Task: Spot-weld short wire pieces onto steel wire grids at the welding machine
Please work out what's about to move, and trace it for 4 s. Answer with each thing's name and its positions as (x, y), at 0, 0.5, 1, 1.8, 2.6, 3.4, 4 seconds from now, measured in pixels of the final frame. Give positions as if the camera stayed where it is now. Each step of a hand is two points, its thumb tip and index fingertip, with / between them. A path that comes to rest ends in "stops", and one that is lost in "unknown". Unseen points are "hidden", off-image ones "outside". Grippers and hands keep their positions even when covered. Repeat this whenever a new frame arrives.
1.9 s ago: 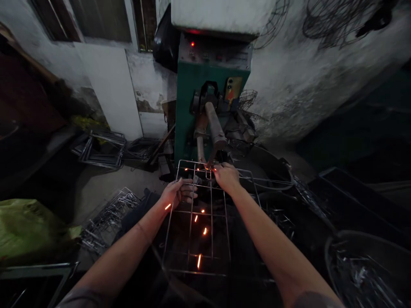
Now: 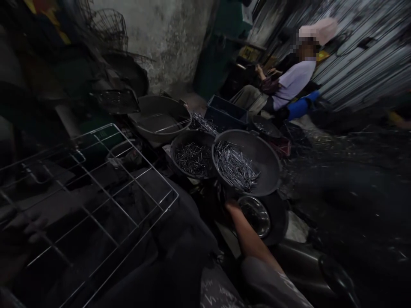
steel wire grid: hidden hidden (101, 209) (96, 211) (105, 210) (102, 184) (99, 181)

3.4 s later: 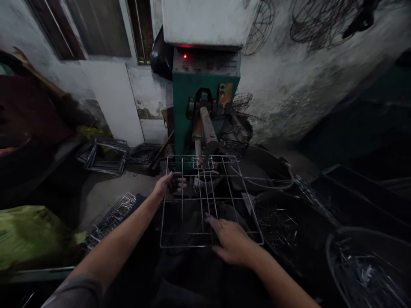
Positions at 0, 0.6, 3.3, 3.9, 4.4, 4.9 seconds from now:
steel wire grid: (207, 198) (207, 195) hidden hidden (201, 189) (198, 193)
right hand: (217, 248)/(207, 219) (229, 237)/(225, 218) outside outside (266, 274)/(265, 276) (226, 221)/(224, 221)

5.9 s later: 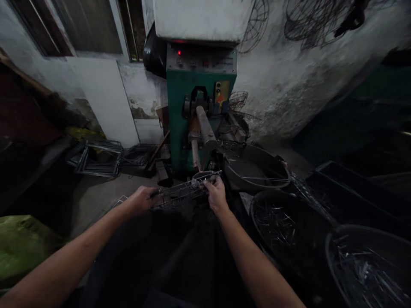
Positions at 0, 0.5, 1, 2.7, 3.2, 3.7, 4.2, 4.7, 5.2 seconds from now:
steel wire grid: (186, 192) (185, 187) (185, 188) hidden hidden (186, 187) (208, 183) (210, 178) (211, 174)
short wire piece: (206, 181) (203, 174) (202, 173) hidden hidden hidden hidden hidden hidden
short wire piece: hidden hidden hidden hidden hidden outside (200, 189) (200, 182) (202, 176)

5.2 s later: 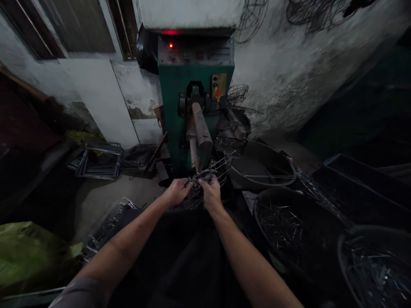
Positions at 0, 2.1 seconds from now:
left hand: (193, 183)/(188, 191) (198, 179)/(197, 184)

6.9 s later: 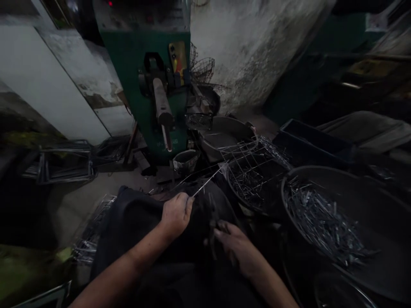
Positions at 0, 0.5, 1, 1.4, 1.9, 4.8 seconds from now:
dark metal pliers: (213, 229) (208, 223) (203, 224) (207, 225) (205, 225) (301, 262)
left hand: (190, 198)/(188, 207) (193, 203)/(190, 213) (193, 207)/(190, 218) stops
right hand: (217, 227)/(211, 225) (201, 226)/(196, 224) (202, 235)/(198, 223) (210, 239)/(202, 222) (209, 239)/(200, 220) (300, 269)/(303, 274)

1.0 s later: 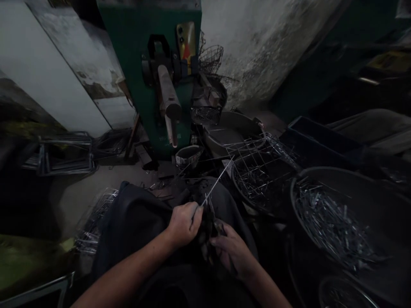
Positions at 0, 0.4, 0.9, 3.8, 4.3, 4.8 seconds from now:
long wire rod with hooks: (215, 184) (214, 184) (214, 184) hidden (206, 175) (202, 169)
dark metal pliers: (211, 227) (214, 228) (212, 227) (307, 265) hidden hidden
right hand: (211, 239)/(205, 225) (218, 243)/(209, 224) (216, 242)/(206, 222) (306, 272)/(308, 277) unknown

